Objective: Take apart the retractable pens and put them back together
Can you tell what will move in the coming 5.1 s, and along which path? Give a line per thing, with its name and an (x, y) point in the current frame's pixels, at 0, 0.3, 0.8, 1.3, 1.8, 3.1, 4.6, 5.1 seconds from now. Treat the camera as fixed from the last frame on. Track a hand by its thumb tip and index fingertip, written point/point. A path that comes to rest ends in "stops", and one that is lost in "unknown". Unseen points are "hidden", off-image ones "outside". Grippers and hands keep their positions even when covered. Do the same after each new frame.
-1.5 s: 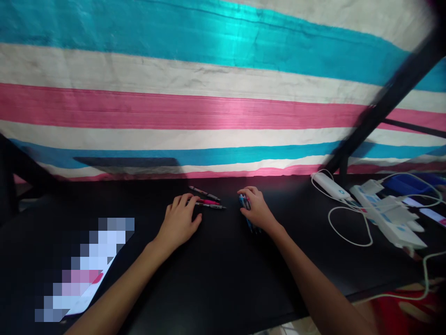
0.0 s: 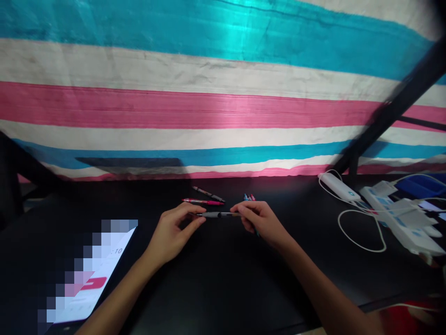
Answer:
clear pen with grey grip: (222, 214) (220, 209) (217, 209) (223, 217) (223, 211) (220, 212) (221, 210) (222, 205)
left hand: (204, 218)/(205, 212) (199, 215)/(202, 208) (196, 213)/(198, 207) (199, 219)/(197, 227) (199, 215)/(196, 229) (195, 214)/(193, 226) (194, 214)/(194, 224) (188, 209)/(187, 220)
right hand: (239, 206)/(231, 212) (238, 209)/(234, 205) (236, 210)/(234, 208) (236, 208)/(238, 221) (238, 211)/(237, 199) (231, 214)/(232, 209) (238, 210)/(242, 204) (245, 206)/(248, 199)

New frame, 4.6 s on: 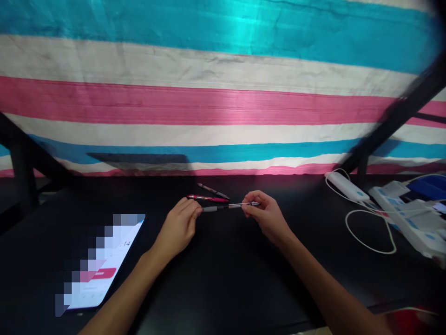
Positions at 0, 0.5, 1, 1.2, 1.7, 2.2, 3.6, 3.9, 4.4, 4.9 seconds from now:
clear pen with grey grip: (227, 207) (228, 201) (229, 202) (229, 202) (228, 209) (227, 214) (227, 213) (227, 214) stops
left hand: (200, 209)/(199, 219) (194, 205)/(193, 216) (194, 205)/(193, 215) (194, 205)/(193, 216) (203, 211)/(202, 221) (206, 213)/(207, 218) (206, 212)/(207, 220) (205, 212)/(206, 221) (207, 219)/(211, 219) (210, 217)/(214, 218)
right hand: (244, 207)/(247, 201) (251, 203)/(254, 197) (250, 202)/(254, 196) (250, 202)/(253, 196) (239, 212)/(243, 205) (239, 207)/(239, 207) (233, 222)/(232, 209) (234, 220)/(232, 214) (238, 210)/(242, 223) (235, 223)/(238, 218)

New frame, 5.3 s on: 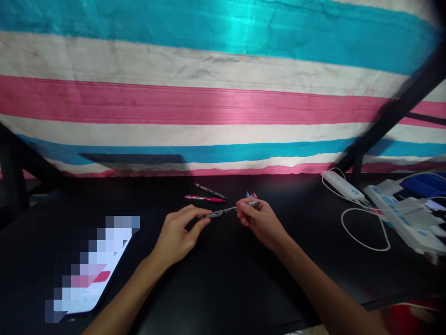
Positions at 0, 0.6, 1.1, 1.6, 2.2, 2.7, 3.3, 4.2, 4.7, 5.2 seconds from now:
clear pen with grey grip: (230, 209) (264, 225) (265, 222) (264, 222) (262, 220) (240, 200) (245, 204) (248, 199) stops
pink retractable pen: (205, 198) (205, 198) (205, 198) (205, 198) (205, 198) (205, 198) (206, 205) (216, 224) (217, 211) (218, 212)
left hand: (209, 220)/(213, 215) (226, 238)/(227, 240) (222, 234)/(222, 239) (221, 234)/(221, 239) (220, 233)/(219, 239) (205, 213)/(208, 200) (198, 209)/(206, 206) (223, 228)/(224, 226) (206, 215)/(208, 210) (201, 214)/(204, 211)
right hand: (240, 203)/(237, 206) (268, 189)/(273, 207) (270, 187)/(272, 207) (271, 186)/(271, 207) (269, 185)/(264, 203) (238, 199)/(239, 185) (245, 203)/(242, 198) (222, 215)/(223, 228) (236, 202)/(240, 213) (236, 206)/(244, 222)

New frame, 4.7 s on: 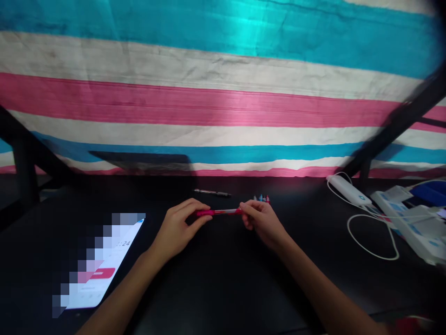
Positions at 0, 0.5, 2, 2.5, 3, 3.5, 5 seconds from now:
right hand: (240, 203)/(244, 215) (240, 208)/(247, 224) (236, 216)/(239, 212) (238, 212)/(240, 201) (239, 204)/(236, 212) (238, 212)/(242, 208) (237, 213)/(238, 210)

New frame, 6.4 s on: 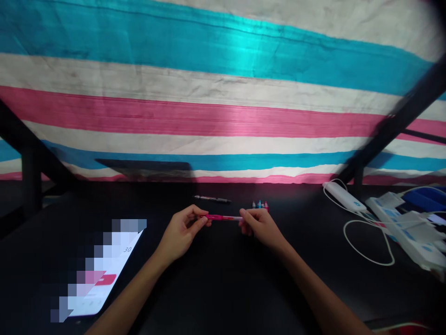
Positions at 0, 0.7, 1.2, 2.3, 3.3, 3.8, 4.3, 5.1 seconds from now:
pink retractable pen: (226, 218) (224, 218) (224, 218) (256, 211) (264, 216) (265, 216) (247, 211) (252, 222)
left hand: (210, 217)/(207, 217) (208, 214)/(207, 230) (203, 219)/(208, 218) (220, 233)/(221, 234) (217, 232)/(218, 236) (217, 232)/(218, 236) (214, 227)/(218, 223) (212, 230)/(216, 227)
right hand: (239, 211)/(239, 223) (236, 222)/(235, 218) (233, 221)/(236, 233) (263, 182)/(263, 199) (260, 184)/(265, 199) (261, 185)/(266, 199) (238, 199)/(238, 191) (251, 206)/(248, 199)

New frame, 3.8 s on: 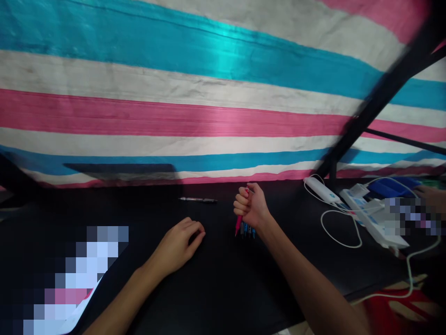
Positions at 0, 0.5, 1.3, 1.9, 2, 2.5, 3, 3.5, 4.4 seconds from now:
pink retractable pen: (241, 213) (227, 210) (235, 221) (233, 227) stops
black and grey pen: (199, 200) (199, 200) (199, 200) (199, 200) (199, 200) (202, 203) (219, 225) (213, 222) (211, 220)
left hand: (204, 233)/(205, 238) (201, 229)/(205, 225) (199, 232)/(203, 229) (198, 233)/(202, 230) (198, 233)/(203, 230) (197, 227)/(202, 222) (202, 229)/(206, 210) (192, 222)/(194, 222) (193, 220)/(184, 237)
right hand: (245, 184)/(250, 198) (224, 199)/(224, 191) (238, 205)/(235, 199) (232, 207)/(229, 200) (224, 206)/(221, 198) (208, 206)/(208, 202) (214, 227)/(202, 220) (222, 222)/(223, 235) (219, 220)/(216, 220)

